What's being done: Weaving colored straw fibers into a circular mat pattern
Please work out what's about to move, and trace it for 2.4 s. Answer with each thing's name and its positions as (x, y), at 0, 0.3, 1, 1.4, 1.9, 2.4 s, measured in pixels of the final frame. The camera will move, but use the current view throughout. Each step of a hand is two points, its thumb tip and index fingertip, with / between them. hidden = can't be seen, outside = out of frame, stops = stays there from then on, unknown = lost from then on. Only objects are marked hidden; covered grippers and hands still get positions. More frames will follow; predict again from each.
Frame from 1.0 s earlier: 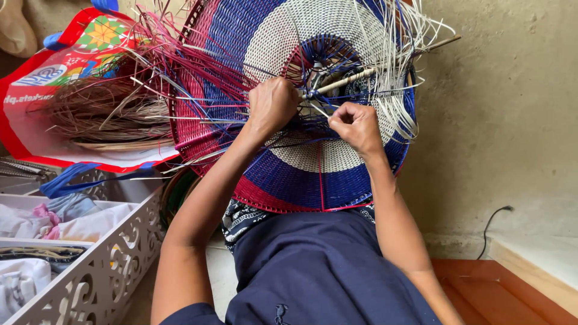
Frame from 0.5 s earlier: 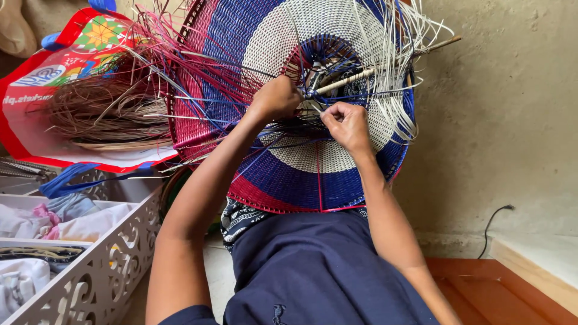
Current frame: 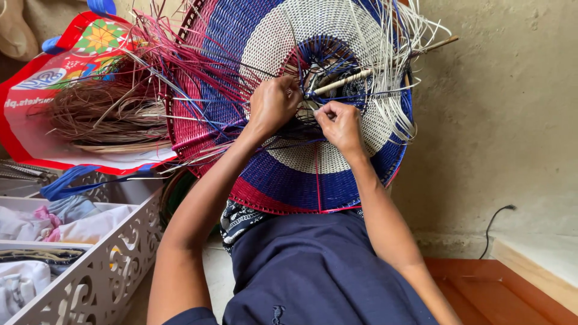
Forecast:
white straw strand: (312, 107) (305, 105) (294, 93) (307, 104) (308, 116) (311, 132)
right hand: (318, 115)/(316, 116) (312, 117)/(307, 113) (293, 90)/(294, 83) (302, 114)/(306, 109) (312, 122)/(311, 127) (323, 158)/(322, 164)

